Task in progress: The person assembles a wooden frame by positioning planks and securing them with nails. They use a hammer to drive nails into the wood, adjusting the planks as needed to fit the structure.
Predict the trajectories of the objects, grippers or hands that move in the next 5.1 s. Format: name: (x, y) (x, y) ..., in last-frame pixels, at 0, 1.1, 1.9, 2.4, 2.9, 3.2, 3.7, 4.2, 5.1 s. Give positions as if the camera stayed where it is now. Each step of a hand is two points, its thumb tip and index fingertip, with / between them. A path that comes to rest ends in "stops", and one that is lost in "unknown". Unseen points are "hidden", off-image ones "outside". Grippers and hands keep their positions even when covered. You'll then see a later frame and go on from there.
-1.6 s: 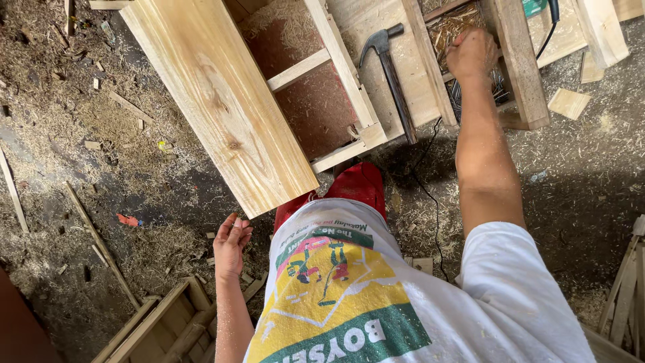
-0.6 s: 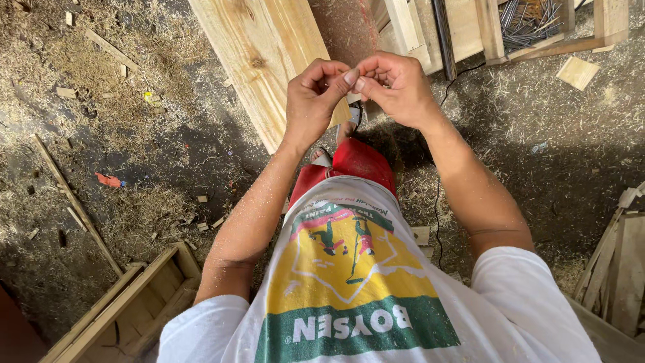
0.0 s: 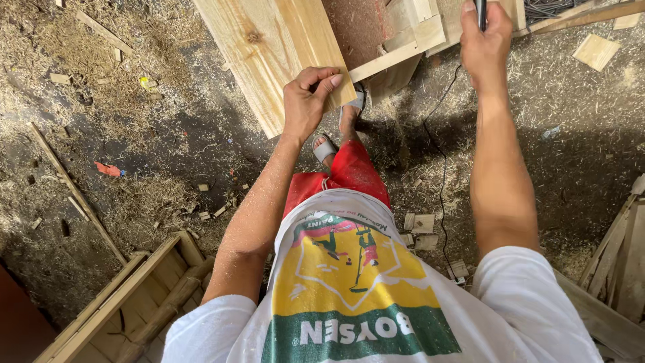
claw hammer with dark handle: (481, 6) (380, 96) (481, 157) (479, 174) (366, 92) (378, 95) (463, 137) (519, 154) (509, 96)
left hand: (336, 79)/(336, 73) (340, 82)/(336, 71) (269, 93)/(268, 100) (266, 91)/(264, 101) (265, 93)/(263, 102) (269, 92)/(268, 103) (315, 35)/(310, 36) outside outside
right hand: (463, 7)/(464, 22) (377, 130)/(385, 121) (410, 169)/(420, 149) (408, 169)/(414, 157) (365, 121)/(380, 113) (372, 120)/(386, 98) (450, 152)/(454, 163) (508, 159)/(509, 173) (504, 115)/(511, 126)

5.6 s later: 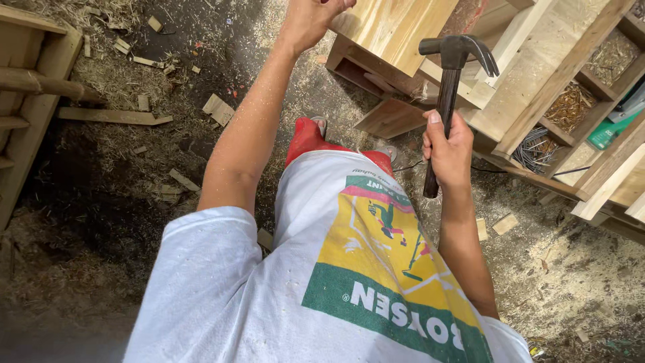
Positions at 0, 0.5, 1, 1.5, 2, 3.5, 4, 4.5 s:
claw hammer with dark handle: (447, 93) (420, 59) (389, 25) (477, 24) (435, 33) (469, 221) (484, 184) (536, 27)
small nail: (479, 81) (422, 45) (362, 6) hidden hidden hidden hidden hidden
small nail: hidden hidden hidden hidden hidden hidden (551, 56) outside
left hand: (347, 2)/outside outside (363, 5)/outside (345, 12)/(342, 7) (345, 12)/(345, 6) (558, 108)/(558, 106) (549, 59)/(552, 45) outside
right hand: (431, 114)/(426, 119) (404, 90)/(409, 85) (383, 61)/(398, 60) (418, 74)/(423, 66) (402, 53)/(409, 52) (459, 228)/(450, 239) (470, 194)/(462, 209) (512, 51)/(509, 66)

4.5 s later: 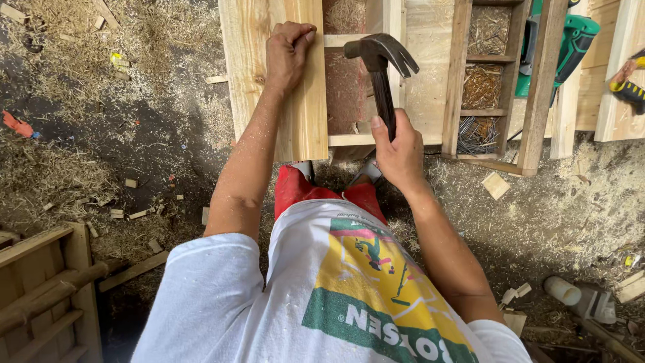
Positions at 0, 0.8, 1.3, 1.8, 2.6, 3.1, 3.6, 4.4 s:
claw hammer with dark handle: (381, 89) (367, 55) (340, 58) (375, 120) (459, 199) (465, 196) (456, 177) (302, 48)
small nail: hidden hidden hidden hidden hidden hidden (476, 61) (248, 32)
left hand: (313, 30)/(316, 27) (282, 43)/(273, 24) (280, 43)/(270, 22) (304, 44)/(302, 27) (463, 93)/(454, 90) (450, 86)/(451, 83) (476, 61)/(470, 60) (247, 37)/(247, 34)
right hand: (374, 116)/(382, 121) (343, 75)/(349, 77) (340, 75)/(350, 71) (374, 141)/(381, 141) (457, 215)/(453, 219) (466, 212)/(465, 218) (453, 195)/(455, 208) (305, 91)/(315, 87)

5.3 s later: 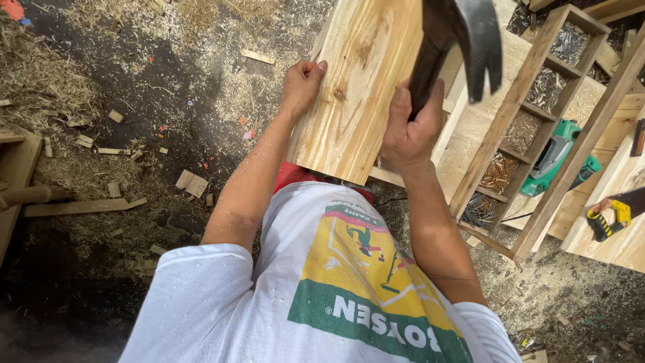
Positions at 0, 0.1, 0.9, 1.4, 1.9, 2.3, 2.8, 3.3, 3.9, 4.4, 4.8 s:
claw hammer with dark handle: (431, 58) (447, 102) (388, 122) (428, 239) (438, 265) (440, 254) (400, 219) (381, 210) (350, 193) (353, 170) (345, 185)
small nail: hidden hidden hidden hidden hidden (496, 171) (347, 140) (332, 157) hidden hidden hidden
left hand: (325, 61)/(321, 70) (325, 62)/(321, 72) (319, 63)/(314, 68) (476, 159)/(473, 158) (487, 173)/(492, 168) (497, 174)/(502, 168) (348, 142)/(348, 138) (329, 155)/(331, 153) (305, 131)/(293, 130) (307, 131)/(296, 137) (305, 132)/(294, 137)
right hand: (396, 97)/(398, 94) (398, 107)/(399, 103) (384, 145)/(393, 145) (420, 252)/(417, 260) (429, 277)/(424, 282) (432, 263)/(426, 272) (387, 236)/(385, 237) (364, 223)/(370, 212) (350, 206)/(358, 208) (347, 193)/(357, 193) (343, 199)/(354, 196)

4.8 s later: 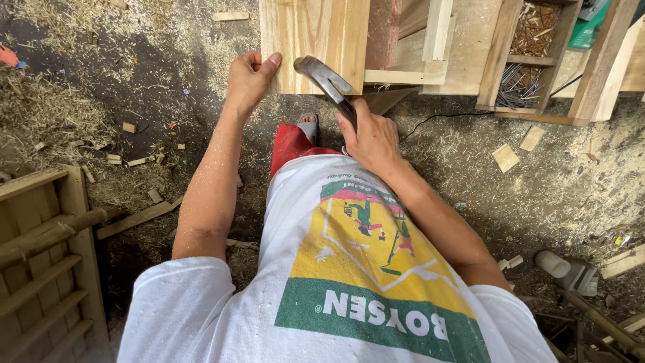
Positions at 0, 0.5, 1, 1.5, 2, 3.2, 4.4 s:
claw hammer with dark handle: (338, 98) (393, 154) (413, 205) (429, 174) (438, 134) outside outside
left hand: (278, 56)/(271, 67) (424, 15)/(414, 13) (527, 25)/(524, 24) (550, 30)/(536, 26) (566, 11)/(562, 18) outside outside
right hand: (340, 114)/(353, 107) (394, 170)/(400, 176) (408, 211)/(402, 222) (423, 182)/(419, 198) (428, 144)/(423, 161) outside outside

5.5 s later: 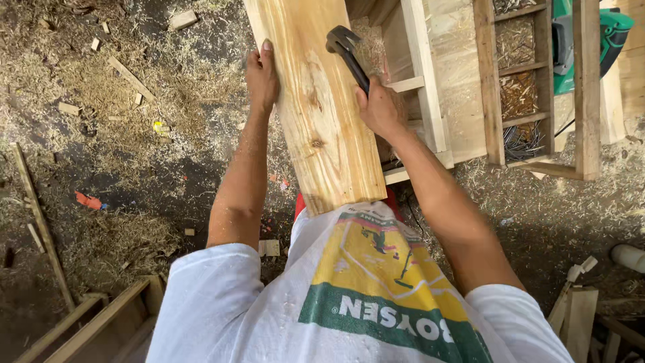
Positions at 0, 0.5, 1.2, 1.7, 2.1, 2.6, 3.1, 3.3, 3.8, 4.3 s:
claw hammer with dark handle: (354, 67) (400, 124) (448, 211) (494, 245) (454, 178) (371, 134) (378, 126) (366, 113) (352, 101) (352, 101)
thin rusty nail: hidden hidden hidden hidden (363, 94) (330, 86) (325, 84) stops
left hand: (268, 35)/(263, 44) (288, 113)/(285, 128) (470, 97)/(463, 98) (529, 90)/(526, 91) (361, 95)/(362, 92) (326, 92)/(327, 85) (315, 89)/(309, 85) (316, 81)/(308, 84) stops
right hand: (355, 90)/(367, 88) (383, 141)/(395, 128) (442, 227)/(442, 230) (483, 249)/(474, 259) (443, 191)/(442, 203) (371, 160)/(381, 164) (374, 148)/(382, 156) (364, 139)/(372, 144) (350, 125)/(361, 121) (352, 125)/(363, 127)

